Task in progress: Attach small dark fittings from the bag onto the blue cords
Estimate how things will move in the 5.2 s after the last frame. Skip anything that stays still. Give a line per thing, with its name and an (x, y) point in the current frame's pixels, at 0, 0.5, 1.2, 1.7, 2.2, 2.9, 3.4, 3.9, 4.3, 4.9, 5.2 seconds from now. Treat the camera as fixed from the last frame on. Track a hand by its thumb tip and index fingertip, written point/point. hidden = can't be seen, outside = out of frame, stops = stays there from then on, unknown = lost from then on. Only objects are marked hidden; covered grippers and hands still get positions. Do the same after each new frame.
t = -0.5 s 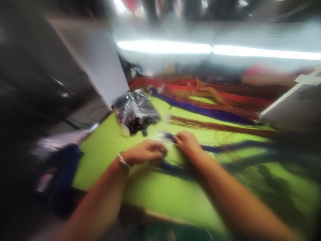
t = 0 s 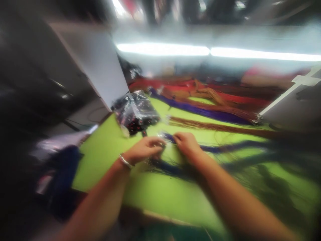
small dark fitting: (162, 145) (166, 139) (165, 140) (166, 140) (165, 141) (164, 141) (164, 141) (166, 143) (162, 137) (171, 147) (171, 145)
left hand: (163, 149)/(166, 145) (168, 143)/(167, 138) (166, 142)/(166, 136) (168, 142)/(167, 137) (165, 142)/(166, 137) (165, 142)/(166, 138) (164, 141)/(165, 138) (168, 144)/(169, 141) (166, 141)/(167, 137) (174, 149)/(174, 145) (173, 146)/(172, 143)
right hand: (174, 137)/(173, 141) (172, 138)/(169, 142) (173, 142)/(171, 145) (171, 142)/(172, 145) (171, 142)/(170, 143) (173, 142)/(173, 147) (174, 142)/(175, 147) (170, 144)/(172, 147) (174, 135)/(172, 135) (182, 125)/(180, 126) (184, 126)/(181, 128)

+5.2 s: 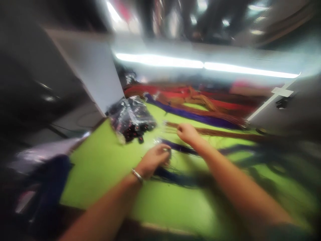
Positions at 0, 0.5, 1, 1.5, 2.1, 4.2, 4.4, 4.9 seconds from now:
single brown cord: (211, 134) (220, 147) (221, 152) (219, 153) (219, 152) hidden hidden hidden
right hand: (180, 132)/(178, 134) (176, 147)/(174, 150) (180, 148)/(178, 151) (180, 151)/(179, 153) (177, 152)/(175, 155) (176, 150)/(173, 152) (171, 159)/(172, 158) (177, 159)/(174, 159)

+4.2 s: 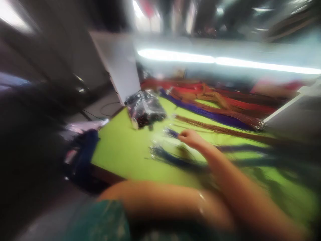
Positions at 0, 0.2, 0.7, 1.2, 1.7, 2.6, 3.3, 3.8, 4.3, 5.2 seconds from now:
small dark fitting: (150, 127) (150, 127) (151, 125) (168, 138) (168, 138) (169, 137) (168, 138) (170, 139) (170, 137) hidden
single blue cord: hidden hidden (209, 148) (207, 147) (205, 147) (203, 146) (203, 146) (204, 145) (204, 144) hidden
right hand: (181, 138)/(178, 141) (175, 146)/(176, 146) (181, 146)/(178, 147) (174, 143)/(173, 145) (173, 143)/(173, 146) (174, 139)/(173, 143) (174, 141)/(174, 145) (175, 143)/(177, 147) (174, 140)/(174, 142) (175, 129)/(174, 130)

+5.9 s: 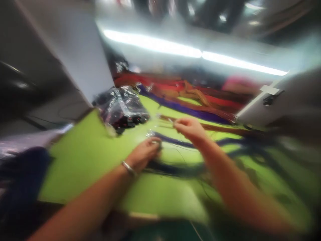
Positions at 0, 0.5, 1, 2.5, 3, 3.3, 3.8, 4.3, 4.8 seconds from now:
small dark fitting: (159, 143) (160, 145) (161, 145) (163, 145) (162, 144) (159, 144) (162, 143) (178, 145) (177, 146)
single brown cord: (213, 133) (208, 145) (206, 145) (207, 146) (207, 145) hidden hidden hidden hidden
single brown cord: hidden hidden hidden hidden hidden (205, 127) (206, 133) (221, 146) (216, 145)
left hand: (162, 143)/(161, 141) (160, 142)/(161, 140) (163, 144)/(162, 141) (164, 145)/(162, 142) (164, 143)/(162, 141) (162, 140)/(160, 139) (161, 141)/(162, 138) (175, 142)/(178, 141) (176, 144)/(177, 141)
right hand: (175, 126)/(175, 130) (167, 147)/(167, 150) (167, 149)/(170, 155) (166, 146)/(167, 152) (165, 144)/(167, 149) (170, 125)/(169, 126) (176, 129)/(174, 132) (183, 143)/(182, 148) (182, 145)/(180, 148)

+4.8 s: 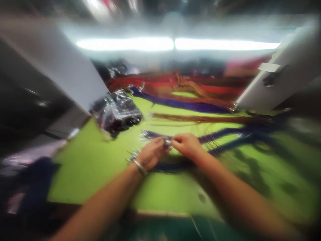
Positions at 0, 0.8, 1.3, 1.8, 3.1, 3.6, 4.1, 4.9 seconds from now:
blue cord bundle with fittings: (163, 167) (163, 167) (163, 167) (163, 167) (188, 164) (187, 165) (152, 166) (152, 166)
left hand: (165, 141)/(167, 138) (167, 144)/(166, 141) (167, 143)/(166, 141) (169, 145)/(167, 143) (185, 165)/(185, 150) (184, 165)/(182, 159) (114, 131)/(117, 135) (125, 127)/(127, 126)
right hand: (172, 142)/(172, 145) (173, 144)/(173, 149) (171, 143)/(172, 147) (171, 145)/(172, 150) (247, 172)/(241, 169) (233, 157)/(227, 155) (144, 156)/(147, 158) (141, 150)/(141, 154)

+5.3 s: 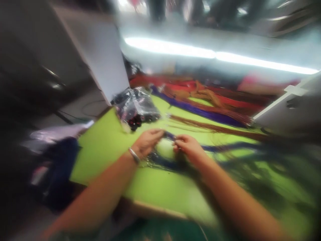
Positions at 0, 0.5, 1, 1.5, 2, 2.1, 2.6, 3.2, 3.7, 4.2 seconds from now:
small dark fitting: (162, 135) (169, 141) (170, 141) (171, 142) (171, 141) (171, 141) (167, 146) (165, 141) (164, 137) (169, 139)
left hand: (165, 133)/(166, 131) (171, 135)/(173, 137) (172, 142)/(175, 135) (172, 143)/(173, 136) (171, 142)/(173, 136) (172, 143)/(173, 137) (165, 152)/(170, 146) (164, 167)/(173, 164) (167, 143)/(170, 137) (169, 141)/(172, 135)
right hand: (173, 141)/(174, 141) (176, 145)/(176, 148) (177, 144)/(176, 146) (176, 144)/(175, 148) (176, 143)/(176, 147) (176, 144)/(176, 148) (171, 150)/(172, 154) (171, 137)/(170, 140) (171, 134)/(170, 139) (176, 142)/(173, 145)

